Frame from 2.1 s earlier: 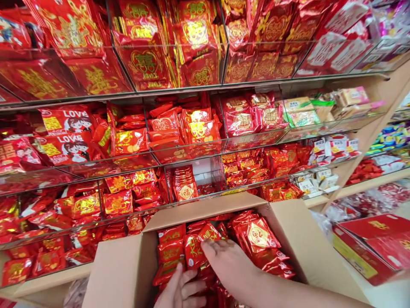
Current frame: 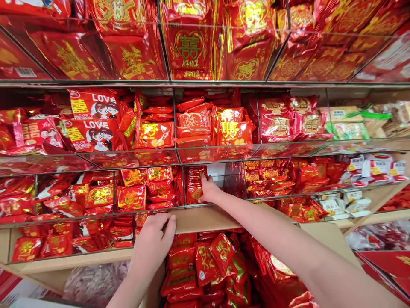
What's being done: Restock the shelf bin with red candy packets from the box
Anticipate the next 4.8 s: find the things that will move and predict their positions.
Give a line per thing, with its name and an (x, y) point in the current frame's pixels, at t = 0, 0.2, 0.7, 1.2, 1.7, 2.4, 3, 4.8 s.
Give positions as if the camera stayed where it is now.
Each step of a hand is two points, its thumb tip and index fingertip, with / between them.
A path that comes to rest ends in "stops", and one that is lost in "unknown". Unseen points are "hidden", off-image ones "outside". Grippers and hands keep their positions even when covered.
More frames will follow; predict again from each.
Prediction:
red candy packet with gold 大吉大利 lettering: (222, 250) (222, 250) (225, 249) (229, 250) (221, 262) (239, 280) (250, 279) (216, 171)
left hand: (174, 218)/(174, 224) (175, 217)/(175, 224) (177, 218)/(177, 223) (178, 217)/(177, 221) (203, 265)/(204, 257) (216, 251)/(217, 263) (218, 237)/(223, 252) (183, 213)/(180, 216)
right hand: (199, 204)/(201, 173) (198, 205)/(202, 174) (212, 286)/(216, 258) (222, 270)/(222, 242) (241, 265)/(227, 252) (255, 256)/(256, 277) (269, 249)/(269, 273) (219, 169)/(222, 166)

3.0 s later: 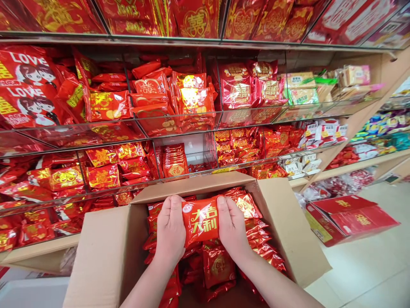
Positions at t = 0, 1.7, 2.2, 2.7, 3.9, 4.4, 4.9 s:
red candy packet with gold 大吉大利 lettering: (201, 221) (192, 149) (192, 148) (189, 149) (194, 146) stops
red candy packet with gold 大吉大利 lettering: hidden (185, 219) (185, 219) (185, 219) (190, 225) (195, 225) (198, 233)
left hand: (177, 196)/(184, 207) (154, 186)/(152, 189) (154, 185)/(152, 191) (154, 184)/(153, 190) (181, 225)/(174, 213) (180, 210)/(184, 214) (180, 213)/(184, 220)
right hand: (220, 199)/(220, 216) (195, 147)/(198, 143) (193, 147)/(196, 144) (193, 149)/(193, 145) (201, 205)/(200, 205) (213, 202)/(213, 215) (215, 203)/(208, 214)

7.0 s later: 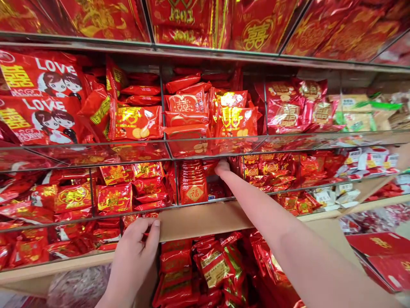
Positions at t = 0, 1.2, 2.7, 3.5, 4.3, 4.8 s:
red candy packet with gold 大吉大利 lettering: (210, 167) (213, 167) (227, 173) (227, 173) hidden hidden
red candy packet with gold 大吉大利 lettering: hidden hidden (252, 305) outside (212, 167) (211, 166)
left hand: (160, 224)/(160, 227) (161, 221)/(161, 224) (219, 268)/(220, 280) (210, 253)/(215, 272) (177, 223)/(172, 233) (177, 223)/(173, 232)
right hand: (213, 164)/(216, 162) (211, 170)/(214, 166) (262, 263)/(260, 282) (280, 265)/(280, 286) (217, 166)/(218, 164) (212, 168)/(216, 166)

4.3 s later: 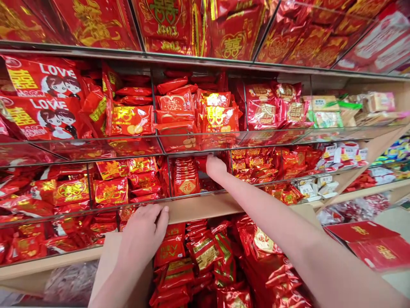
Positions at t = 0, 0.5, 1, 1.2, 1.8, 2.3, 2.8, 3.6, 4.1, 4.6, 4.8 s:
red candy packet with gold 大吉大利 lettering: hidden hidden hidden (173, 267) (175, 278) (224, 275) (234, 273) (236, 285) (223, 273) (226, 181) (212, 170)
left hand: (168, 211)/(164, 220) (169, 211)/(165, 220) (168, 211)/(164, 222) (167, 211)/(163, 222) (196, 283)/(199, 266) (207, 255)/(203, 237) (218, 253)/(225, 256) (207, 267)/(215, 269) (218, 256)/(209, 246) (162, 219)/(157, 212) (158, 214)/(158, 212)
right hand: (207, 162)/(208, 160) (204, 165)/(208, 163) (204, 164)/(207, 163) (203, 166)/(208, 162) (269, 266)/(261, 258) (236, 258)/(231, 265) (252, 245)/(250, 264) (257, 250)/(257, 269) (235, 274)/(232, 245) (232, 192)/(231, 184) (216, 172)/(216, 167)

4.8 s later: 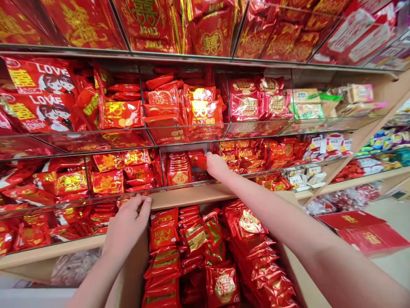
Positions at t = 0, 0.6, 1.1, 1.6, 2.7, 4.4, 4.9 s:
red candy packet with gold 大吉大利 lettering: (202, 162) (196, 158) (194, 158) (200, 160) (200, 160) hidden hidden
red candy packet with gold 大吉大利 lettering: (164, 231) (164, 231) (164, 231) (165, 225) (210, 249) (203, 162) (197, 160)
left hand: (150, 200)/(150, 200) (150, 202)/(152, 204) (149, 200)/(151, 204) (167, 237)/(172, 221) (189, 234)/(191, 249) (154, 202)/(152, 197) (156, 205)/(158, 206)
right hand: (206, 164)/(206, 159) (198, 160)/(202, 158) (195, 162)/(198, 156) (244, 239)/(239, 236) (228, 224)/(228, 242) (209, 168)/(212, 163) (197, 158)/(200, 157)

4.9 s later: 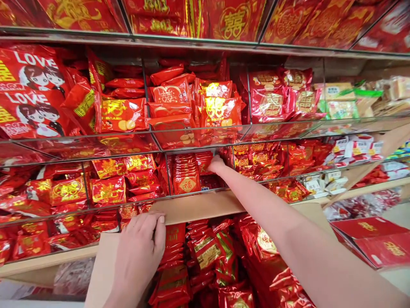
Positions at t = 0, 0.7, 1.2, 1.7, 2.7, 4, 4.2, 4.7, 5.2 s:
red candy packet with gold 大吉大利 lettering: (172, 278) (172, 278) (176, 287) (205, 274) (221, 281) (228, 296) (226, 296) (216, 171) (205, 164)
left hand: (163, 220)/(165, 220) (161, 219)/(162, 218) (189, 304)/(192, 268) (192, 254)/(193, 250) (200, 259)/(198, 248) (192, 259)/(198, 271) (188, 260)/(195, 272) (162, 213)/(160, 215) (164, 217)/(162, 222)
right hand: (205, 161)/(208, 159) (205, 169)/(209, 154) (262, 267)/(254, 259) (234, 266)/(227, 255) (234, 253)/(237, 274) (250, 258)/(244, 272) (248, 268)/(244, 273) (222, 174)/(223, 167) (206, 165)/(210, 163)

